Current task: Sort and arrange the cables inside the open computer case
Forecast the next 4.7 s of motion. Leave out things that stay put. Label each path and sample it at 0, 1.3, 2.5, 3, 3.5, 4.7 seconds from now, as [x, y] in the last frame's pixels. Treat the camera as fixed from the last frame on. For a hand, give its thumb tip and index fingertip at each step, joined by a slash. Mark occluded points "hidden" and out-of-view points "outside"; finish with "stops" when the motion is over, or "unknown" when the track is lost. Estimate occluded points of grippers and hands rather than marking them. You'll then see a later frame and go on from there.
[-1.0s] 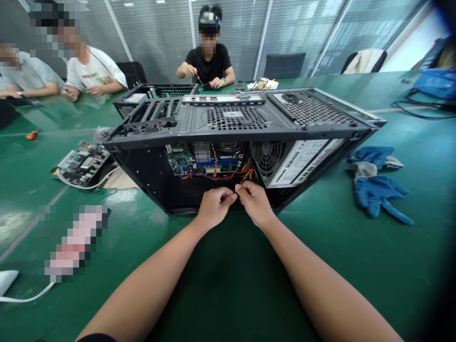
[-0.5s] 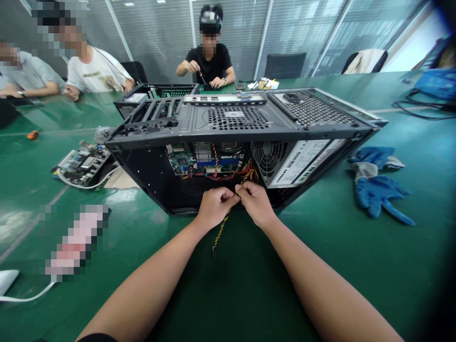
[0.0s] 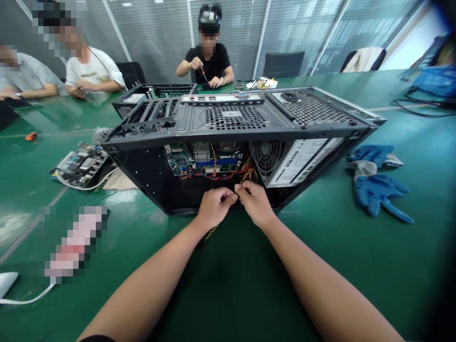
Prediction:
yellow and black twisted cable: [236, 194] [236, 195] [231, 192] [230, 197] [227, 201] [235, 201]
multicolored power cable bundle with black connector: [219, 175] [219, 175] [219, 175] [219, 175] [219, 175] [218, 200]
left hand: [236, 197]/[235, 202] [238, 197]/[235, 200] [225, 195]/[223, 197] [220, 191]/[219, 192] [197, 178]/[198, 175] [206, 209]/[203, 211]
right hand: [236, 185]/[242, 196] [236, 183]/[244, 195] [239, 181]/[244, 193] [238, 184]/[244, 196] [234, 190]/[240, 202] [214, 202]/[212, 211]

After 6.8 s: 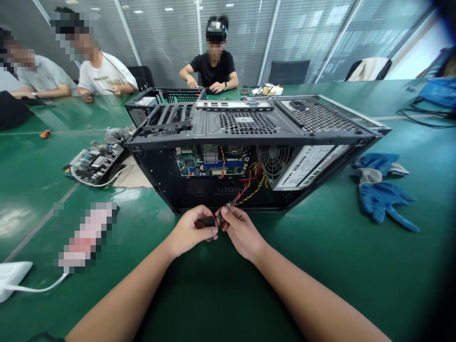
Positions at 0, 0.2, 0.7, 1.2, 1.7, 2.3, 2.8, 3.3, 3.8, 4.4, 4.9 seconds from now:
left hand: [219, 231]/[212, 221] [215, 228]/[210, 222] [214, 228]/[212, 221] [213, 216]/[213, 209] [218, 223]/[223, 223] [218, 229]/[220, 237] [218, 220]/[224, 242] [219, 213]/[228, 241] [221, 224]/[227, 238] [223, 232]/[225, 241] [216, 228]/[218, 238]

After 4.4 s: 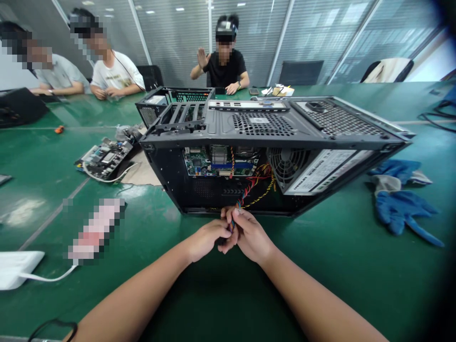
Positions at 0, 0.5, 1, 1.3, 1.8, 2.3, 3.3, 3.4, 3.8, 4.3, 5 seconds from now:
left hand: [231, 235]/[232, 244] [223, 230]/[225, 241] [226, 233]/[228, 241] [230, 235]/[230, 250] [227, 226]/[227, 230] [228, 223]/[231, 241] [236, 231]/[229, 241] [236, 230]/[231, 243] [236, 227]/[233, 243] [236, 227]/[230, 234] [235, 226]/[233, 233]
right hand: [235, 210]/[230, 222] [230, 211]/[226, 221] [230, 211]/[226, 224] [234, 211]/[225, 223] [235, 210]/[231, 226] [234, 210]/[233, 227] [236, 210]/[233, 227] [236, 210]/[230, 226] [235, 211]/[220, 226] [236, 207]/[233, 229] [232, 212]/[226, 227]

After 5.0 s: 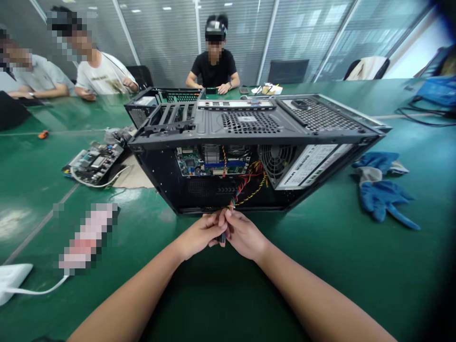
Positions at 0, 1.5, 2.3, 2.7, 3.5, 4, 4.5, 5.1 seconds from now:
left hand: [230, 223]/[228, 230] [227, 224]/[225, 233] stops

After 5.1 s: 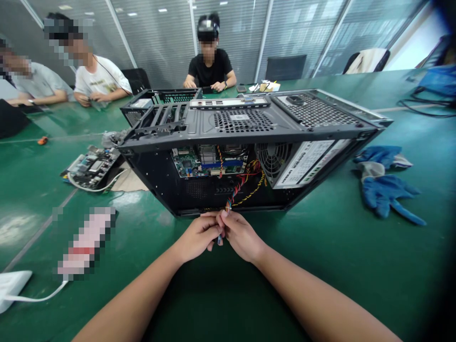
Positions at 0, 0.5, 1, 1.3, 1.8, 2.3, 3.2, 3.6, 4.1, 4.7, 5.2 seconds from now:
left hand: [224, 228]/[222, 237] [219, 226]/[220, 234] [224, 227]/[222, 236] [222, 226]/[220, 234] [219, 225]/[218, 235] [223, 225]/[220, 234] [226, 226]/[222, 235] [221, 225]/[222, 233] [225, 229]/[223, 234] [222, 225]/[222, 228] [226, 228]/[224, 238]
right hand: [223, 210]/[224, 229] [223, 211]/[225, 229] [223, 210]/[224, 230] [223, 210]/[225, 229] [224, 211]/[216, 223] [220, 212]/[220, 226] [224, 212]/[222, 228] stops

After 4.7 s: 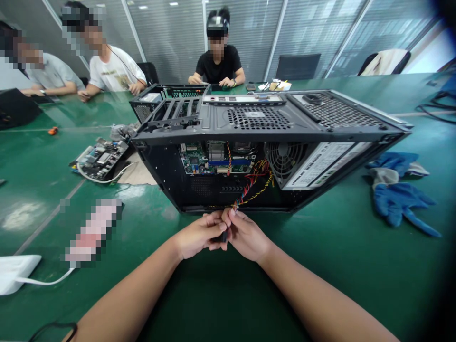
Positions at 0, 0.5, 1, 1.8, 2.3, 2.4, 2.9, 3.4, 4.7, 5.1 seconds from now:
left hand: [229, 223]/[227, 226] [232, 227]/[229, 237] [232, 227]/[229, 237] [230, 230]/[221, 235] [227, 227]/[222, 235] [227, 228]/[222, 234] [225, 226]/[220, 229] [226, 226]/[223, 230] [222, 223]/[218, 226] [225, 222]/[223, 231]
right hand: [231, 209]/[228, 225] [231, 209]/[230, 227] [231, 206]/[228, 224] [230, 207]/[229, 224] [228, 208]/[226, 224] [228, 209]/[226, 224] [227, 209]/[227, 225] [228, 208]/[226, 224] [226, 211]/[222, 224] [228, 210]/[221, 219]

